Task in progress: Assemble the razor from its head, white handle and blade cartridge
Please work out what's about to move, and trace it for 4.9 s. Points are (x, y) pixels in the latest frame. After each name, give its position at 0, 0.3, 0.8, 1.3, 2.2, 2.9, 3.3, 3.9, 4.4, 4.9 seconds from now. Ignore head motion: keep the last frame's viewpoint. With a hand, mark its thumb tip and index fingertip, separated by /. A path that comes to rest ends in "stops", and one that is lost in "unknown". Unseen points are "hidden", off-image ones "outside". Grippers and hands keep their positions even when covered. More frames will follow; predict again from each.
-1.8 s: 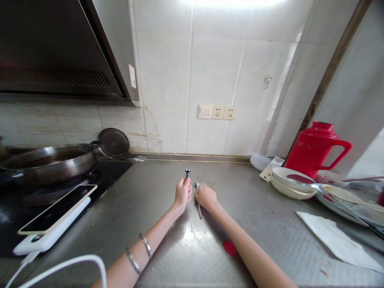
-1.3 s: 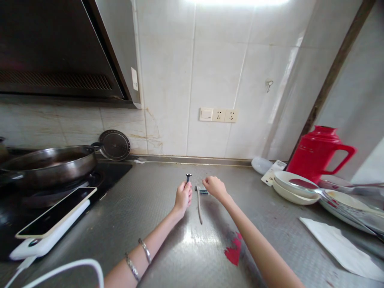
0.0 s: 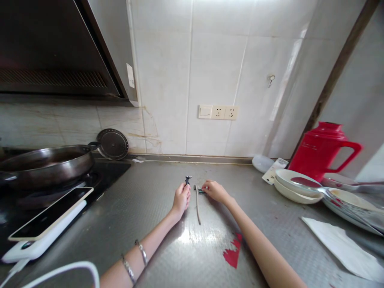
black and silver razor handle: (187, 182) (187, 183) (187, 183) (184, 181) (195, 188) (195, 189) (194, 189) (194, 192) (190, 191) (187, 186)
teal and black blade cartridge: (201, 190) (201, 189) (201, 185) (199, 178) (194, 178) (193, 178) (193, 178) (193, 177) (193, 173) (187, 168)
left hand: (191, 184)/(189, 190) (191, 184)/(189, 191) (192, 184)/(190, 191) (184, 183)/(187, 185) (199, 191)/(194, 191) (199, 190)/(193, 190) (199, 189)/(193, 190) (199, 188)/(193, 190) (193, 183)/(193, 183) (187, 178)/(190, 176)
right hand: (203, 189)/(202, 191) (203, 188)/(202, 191) (204, 186)/(202, 187) (201, 179)/(201, 180) (198, 177)/(197, 179) (198, 177)/(197, 177) (197, 176)/(198, 173) (198, 176)/(198, 173) (203, 170)/(199, 170) (189, 186)/(187, 191)

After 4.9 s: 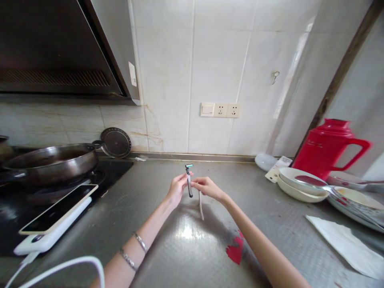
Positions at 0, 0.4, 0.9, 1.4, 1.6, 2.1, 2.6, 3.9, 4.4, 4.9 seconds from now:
black and silver razor handle: (190, 183) (185, 184) (190, 191) (190, 193) (191, 195) (196, 195) stops
teal and black blade cartridge: (189, 166) (190, 166) (190, 180) (191, 181) (191, 181) (192, 184) (192, 184) (192, 184) (192, 184) hidden
teal and black blade cartridge: (189, 179) (189, 179) (189, 179) (189, 179) (189, 179) (189, 179) (189, 179) (197, 178) (198, 179) (206, 180)
left hand: (189, 175)/(192, 173) (189, 176)/(192, 175) (176, 176)/(177, 177) (177, 178)/(178, 178) (177, 178)/(179, 178) (185, 178)/(189, 177) (188, 178)/(189, 181) (193, 176)/(195, 180) (194, 178)/(196, 182) (201, 187)/(201, 175)
right hand: (191, 184)/(190, 188) (189, 184)/(190, 189) (196, 193)/(199, 196) (195, 195)/(198, 195) (196, 191)/(199, 193) (214, 181)/(215, 187) (214, 181)/(215, 187) (203, 178)/(201, 176) (203, 181)/(201, 180) (211, 181)/(209, 181)

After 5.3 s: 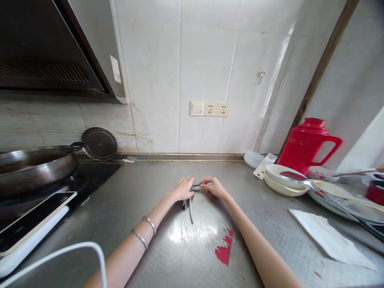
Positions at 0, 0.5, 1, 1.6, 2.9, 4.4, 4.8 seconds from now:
black and silver razor handle: (184, 204) (184, 204) (184, 204) (184, 204) (189, 186) hidden (243, 197)
long white handle: (190, 206) (190, 206) (190, 206) (190, 206) (190, 206) (201, 199) (222, 204)
teal and black blade cartridge: hidden hidden hidden hidden (189, 172) hidden (234, 185)
left hand: (194, 193)/(196, 179) (194, 192)/(196, 180) (193, 192)/(195, 180) (183, 183)/(181, 179) (192, 190)/(188, 189) (199, 196)/(196, 199) (217, 203)/(213, 200)
right hand: (201, 185)/(200, 185) (200, 187)/(199, 186) (200, 187)/(198, 187) (200, 180)/(198, 182) (189, 182)/(188, 185) (225, 188)/(224, 190) (211, 191)/(212, 195)

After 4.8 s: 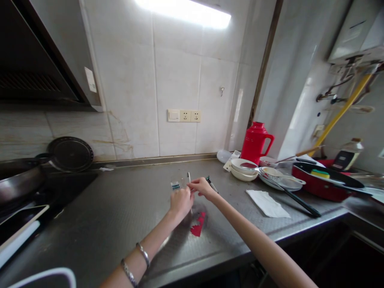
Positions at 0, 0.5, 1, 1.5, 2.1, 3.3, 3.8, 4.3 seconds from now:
long white handle: (190, 189) (222, 184) (221, 188) stops
clear plastic cartridge case: (175, 186) (176, 186) (175, 185) (178, 184) (201, 191) (224, 185) stops
teal and black blade cartridge: (175, 186) (176, 185) (175, 185) (179, 184) (201, 191) (224, 184) stops
left hand: (191, 193)/(189, 193) (177, 189)/(175, 185) (173, 190)/(172, 180) (178, 189)/(176, 178) (199, 198)/(198, 184) (176, 191)/(177, 184) (143, 193)/(146, 190) (131, 195)/(132, 191)
right hand: (187, 185)/(188, 189) (217, 178)/(220, 183) (216, 183)/(216, 185) (217, 178)/(215, 175) (206, 200)/(200, 186) (229, 186)/(222, 175) (205, 176)/(208, 181) (192, 186)/(190, 183)

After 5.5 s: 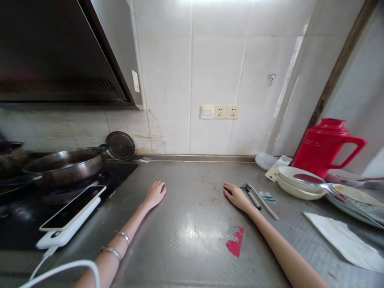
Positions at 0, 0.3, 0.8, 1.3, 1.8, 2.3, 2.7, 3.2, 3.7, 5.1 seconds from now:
black and silver razor handle: (253, 198) (253, 198) (253, 198) (253, 196) (232, 179) (210, 186) (206, 187) (186, 192) (188, 192) (189, 189)
long white handle: (263, 202) (263, 202) (263, 202) (263, 202) (263, 202) (263, 202) (263, 202) (263, 202) (262, 200) (216, 194)
teal and black blade cartridge: (244, 186) (244, 186) (244, 186) (245, 187) (221, 169) (198, 175) (198, 174) (185, 179) stops
left hand: (165, 188)/(165, 185) (165, 188)/(165, 184) (165, 187)/(165, 184) (165, 187)/(165, 184) (189, 178)/(189, 182) (212, 180)/(208, 191) (206, 181)/(203, 189) (186, 188)/(185, 192) (189, 191)/(186, 192) (190, 191)/(186, 194)
right hand: (225, 191)/(222, 188) (228, 183)/(225, 179) (255, 196)/(256, 199) (257, 203)/(257, 205) (236, 183)/(235, 183) (215, 190)/(213, 187) (207, 194)/(209, 189) (243, 199)/(242, 202) (264, 197)/(262, 196) (216, 192)/(218, 197)

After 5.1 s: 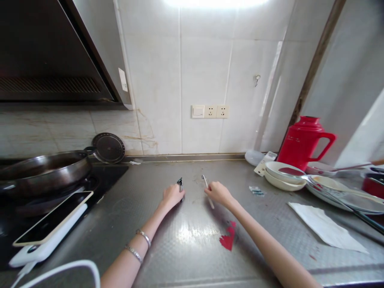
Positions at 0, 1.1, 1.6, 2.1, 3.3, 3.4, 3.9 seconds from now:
black and silver razor handle: (181, 189) (182, 190) (192, 199) (192, 199) (192, 199) (192, 199) hidden
long white handle: (208, 191) (192, 193) (198, 202) stops
clear plastic cartridge case: (256, 190) (256, 190) hidden hidden (213, 201) (211, 202) (201, 188)
teal and black blade cartridge: (257, 191) (257, 191) hidden hidden (213, 200) (210, 202) (201, 188)
left hand: (183, 191)/(179, 194) (186, 190)/(182, 195) (186, 180)/(184, 187) (192, 181)/(189, 187) (213, 209)/(208, 191) (211, 211)/(207, 194) (202, 194)/(199, 185)
right hand: (209, 190)/(210, 195) (192, 188)/(195, 192) (234, 179)/(228, 174) unknown

